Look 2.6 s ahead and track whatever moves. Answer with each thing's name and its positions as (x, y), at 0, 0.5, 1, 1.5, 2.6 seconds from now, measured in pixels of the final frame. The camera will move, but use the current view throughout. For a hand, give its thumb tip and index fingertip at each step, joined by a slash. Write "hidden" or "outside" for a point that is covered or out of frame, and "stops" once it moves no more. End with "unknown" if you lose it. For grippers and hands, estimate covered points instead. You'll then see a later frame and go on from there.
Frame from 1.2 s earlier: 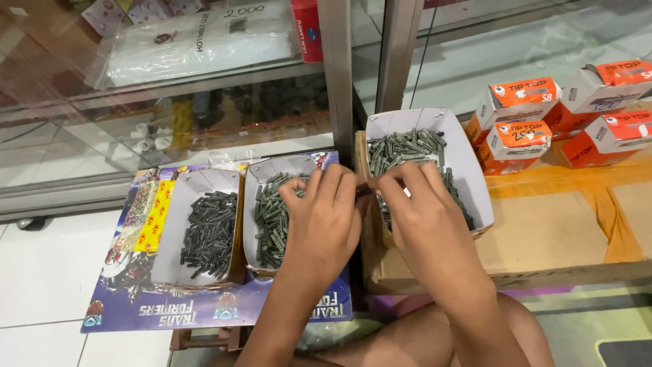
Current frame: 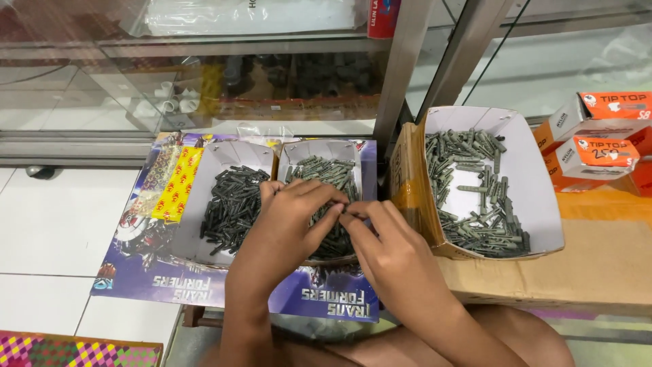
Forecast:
small bunch of gray-green wall plugs: (343, 208) (332, 222) hidden hidden hidden
left hand: (339, 213)/(341, 209) (324, 225)/(326, 221) (318, 225)/(327, 206) (320, 218)/(324, 205) (503, 244)/(493, 218)
right hand: (355, 238)/(345, 219) (348, 245)/(342, 228) (318, 249)/(345, 244) (305, 268)/(344, 241) (539, 178)/(538, 164)

